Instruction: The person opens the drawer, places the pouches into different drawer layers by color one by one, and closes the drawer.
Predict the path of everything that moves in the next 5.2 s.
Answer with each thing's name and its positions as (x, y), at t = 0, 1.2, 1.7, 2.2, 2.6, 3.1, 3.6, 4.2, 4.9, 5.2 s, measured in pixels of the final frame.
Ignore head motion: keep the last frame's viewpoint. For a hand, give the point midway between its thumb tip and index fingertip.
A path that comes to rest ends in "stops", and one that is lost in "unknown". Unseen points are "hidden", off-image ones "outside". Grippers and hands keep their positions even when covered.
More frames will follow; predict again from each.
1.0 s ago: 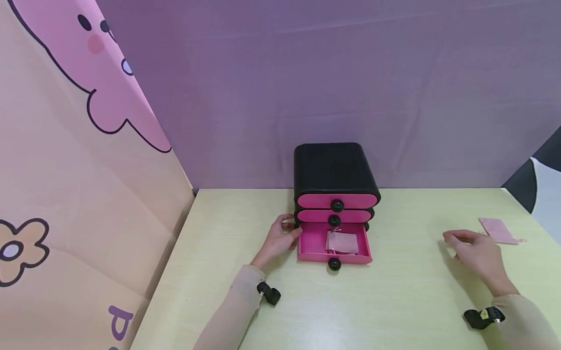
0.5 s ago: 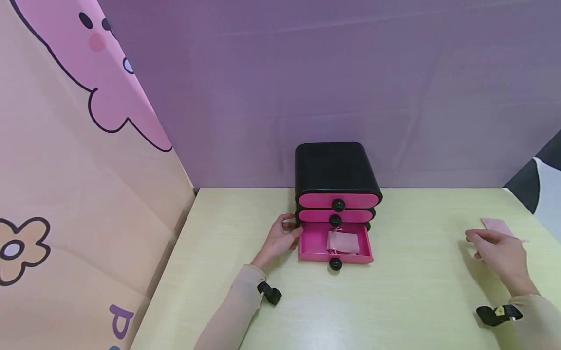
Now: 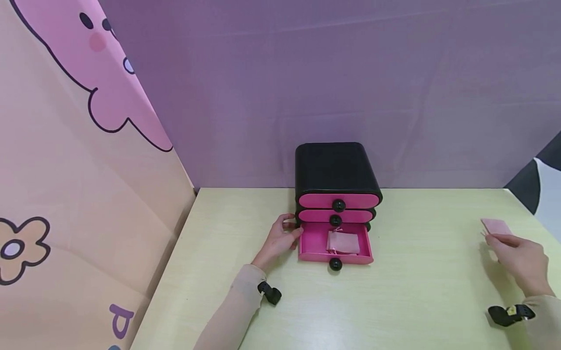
pink drawstring pouch: (498, 228) (499, 227) (491, 231) (491, 231) (488, 230) (479, 226) (472, 223) (462, 224) (439, 227) (427, 229)
right hand: (494, 235) (502, 236) (499, 242) (498, 244) (498, 240) (494, 235) (488, 233) (478, 233) (456, 239) (444, 240)

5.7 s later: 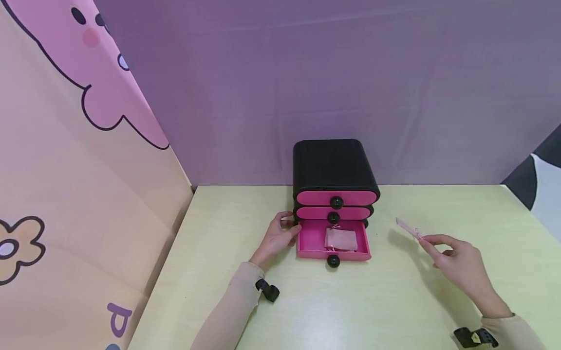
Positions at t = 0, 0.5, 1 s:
pink drawstring pouch: (408, 228) (393, 231) (381, 232)
right hand: (426, 238) (411, 241) (399, 241)

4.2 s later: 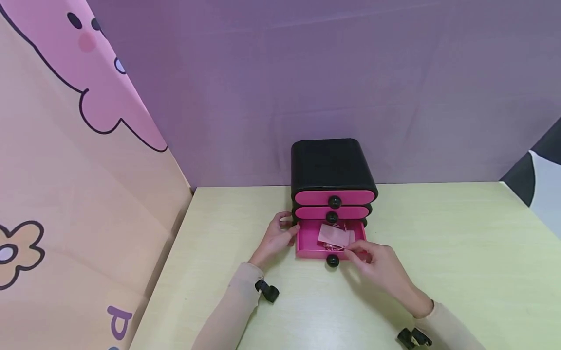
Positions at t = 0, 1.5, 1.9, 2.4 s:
right hand: (353, 250) (339, 260) (340, 259) (341, 253)

